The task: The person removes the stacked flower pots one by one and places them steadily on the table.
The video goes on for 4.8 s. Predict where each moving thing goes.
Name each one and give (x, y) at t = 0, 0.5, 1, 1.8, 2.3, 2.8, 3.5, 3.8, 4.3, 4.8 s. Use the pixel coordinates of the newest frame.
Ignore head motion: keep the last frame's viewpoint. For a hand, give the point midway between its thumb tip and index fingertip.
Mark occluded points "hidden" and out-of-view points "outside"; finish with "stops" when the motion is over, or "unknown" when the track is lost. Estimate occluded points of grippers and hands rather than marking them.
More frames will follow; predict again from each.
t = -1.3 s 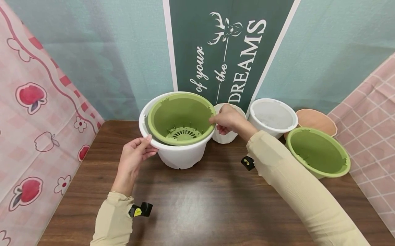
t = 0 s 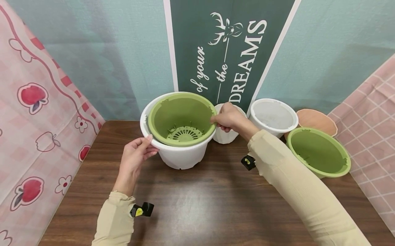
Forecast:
green plastic flower pot: (183, 121) (183, 120) (185, 120) (183, 120) (183, 120) (183, 119) (182, 116) (181, 114) (180, 110) (180, 104)
right hand: (218, 125) (218, 121) (219, 119) (218, 120) (217, 118) (217, 117) (218, 110) (218, 107) (218, 99) (221, 91)

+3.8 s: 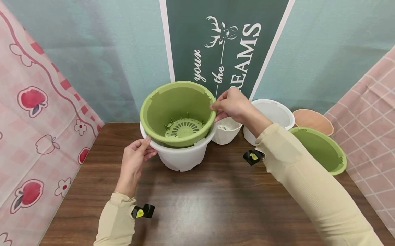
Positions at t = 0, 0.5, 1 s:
green plastic flower pot: (178, 115) (177, 111) (177, 106)
right hand: (214, 108) (215, 101) (217, 92)

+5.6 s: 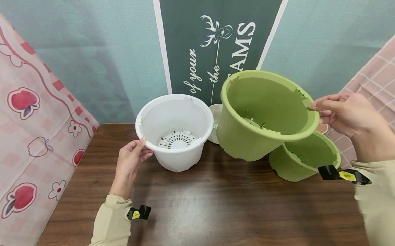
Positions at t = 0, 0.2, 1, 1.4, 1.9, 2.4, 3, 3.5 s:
green plastic flower pot: (265, 115) (265, 122) (259, 138) (257, 146) (255, 147) stops
right hand: (320, 103) (317, 112) unknown

